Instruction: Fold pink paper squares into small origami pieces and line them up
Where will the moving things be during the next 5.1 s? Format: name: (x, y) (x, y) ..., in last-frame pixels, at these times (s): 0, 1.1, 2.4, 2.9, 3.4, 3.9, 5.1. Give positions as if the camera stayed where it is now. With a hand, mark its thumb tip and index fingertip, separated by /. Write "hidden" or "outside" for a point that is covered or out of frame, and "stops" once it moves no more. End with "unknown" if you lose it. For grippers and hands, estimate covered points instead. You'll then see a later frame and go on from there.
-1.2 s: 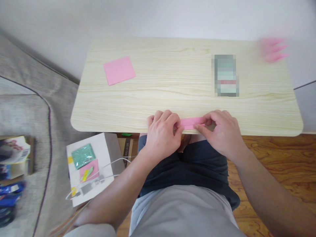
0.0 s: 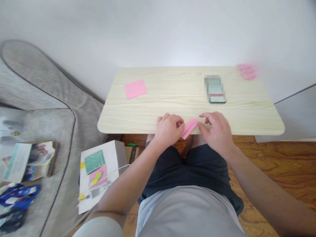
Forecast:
left hand: (183, 124)/(183, 126) (188, 130)/(189, 127) (185, 124)/(183, 127) (181, 126)/(184, 125) (181, 126)/(183, 126) (178, 124)/(180, 124) (175, 125)/(177, 125)
right hand: (201, 122)/(200, 117) (199, 128)/(195, 126) (198, 126)/(202, 127) (200, 126)/(205, 123) (188, 137)/(190, 126) (186, 140)/(190, 125) (185, 142)/(183, 130)

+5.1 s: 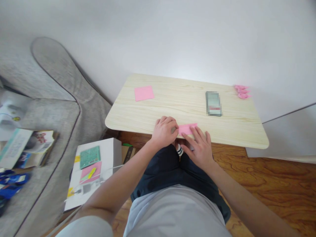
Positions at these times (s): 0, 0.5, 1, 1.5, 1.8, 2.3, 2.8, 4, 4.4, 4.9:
left hand: (176, 130)/(178, 129) (182, 130)/(187, 129) (181, 125)/(183, 125) (180, 127)/(183, 127) (178, 135)/(183, 132) (185, 132)/(186, 134) (186, 132)/(185, 134) (184, 130)/(183, 132) (184, 130)/(183, 132) (186, 129)/(188, 129)
right hand: (183, 145)/(183, 134) (192, 134)/(190, 130) (192, 128)/(192, 129) (191, 123)/(192, 120) (189, 129)/(188, 127) (191, 130)/(188, 130) (191, 131)/(191, 131) stops

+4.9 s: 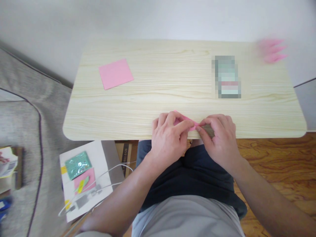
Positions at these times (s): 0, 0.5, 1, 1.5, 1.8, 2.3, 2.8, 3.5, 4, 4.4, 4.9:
folded pink paper: (186, 120) (187, 121) (186, 120) (185, 123) (185, 126) (183, 126) (188, 126) (187, 124) stops
left hand: (190, 128)/(193, 126) (191, 130)/(193, 128) (189, 131)/(191, 129) (185, 132)/(186, 126) (182, 133)/(183, 125) (176, 141)/(179, 132) (179, 142)/(184, 136) (182, 136)/(183, 137) (176, 132)/(176, 133) (177, 130)/(176, 133) (177, 130)/(176, 133)
right hand: (199, 128)/(201, 125) (202, 133)/(199, 128) (199, 136)/(195, 131) (194, 148)/(193, 132) (188, 149)/(188, 134) (191, 142)/(191, 126) (191, 139)/(193, 124) (190, 137)/(190, 135) (189, 132)/(191, 132) stops

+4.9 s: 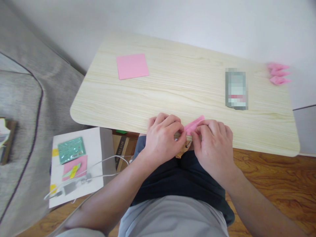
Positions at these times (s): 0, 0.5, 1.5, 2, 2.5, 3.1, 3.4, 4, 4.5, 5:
folded pink paper: (194, 125) (196, 125) (197, 128) (194, 127) (193, 127) (198, 130) (199, 130) (198, 130) (198, 130) (200, 133)
left hand: (185, 130)/(183, 133) (186, 132)/(191, 132) (185, 132)/(187, 129) (188, 132)/(187, 127) (186, 126)/(194, 119) (191, 132)/(191, 129) (191, 131)/(190, 129) (191, 133)/(191, 129) (196, 134)/(194, 129) (204, 136)/(202, 131)
right hand: (195, 133)/(197, 133) (194, 133)/(197, 129) (190, 150)/(192, 133) (200, 138)/(194, 133) (200, 130)/(198, 129) (206, 137)/(203, 133) (206, 138)/(204, 133) (206, 139)/(204, 133) (207, 140)/(203, 132) (211, 140)/(207, 134)

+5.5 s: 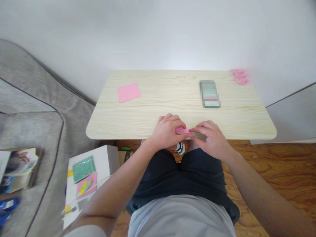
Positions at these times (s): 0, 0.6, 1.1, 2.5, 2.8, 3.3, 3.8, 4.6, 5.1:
folded pink paper: (183, 131) (183, 131) (182, 130) (183, 132) (183, 132) (182, 132) (182, 132) (180, 128) (178, 127)
left hand: (190, 135)/(185, 130) (187, 134)/(185, 130) (185, 132)/(184, 130) (186, 132)/(184, 130) (186, 132)/(185, 129) (185, 132)/(184, 130) (185, 132)/(184, 129) (180, 132)/(179, 128) (175, 132)/(175, 127)

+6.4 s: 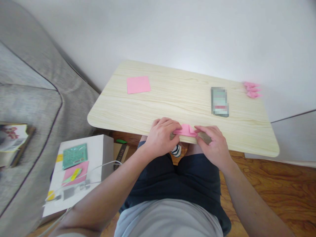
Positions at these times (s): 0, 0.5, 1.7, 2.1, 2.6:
left hand: (177, 135)/(182, 130) (178, 134)/(183, 130) (180, 141)/(186, 136) (180, 138)/(184, 138) (180, 136)/(180, 138)
right hand: (199, 137)/(195, 127) (196, 135)/(193, 129) (188, 139)/(186, 138) (186, 140)/(186, 141) (185, 140)/(186, 140)

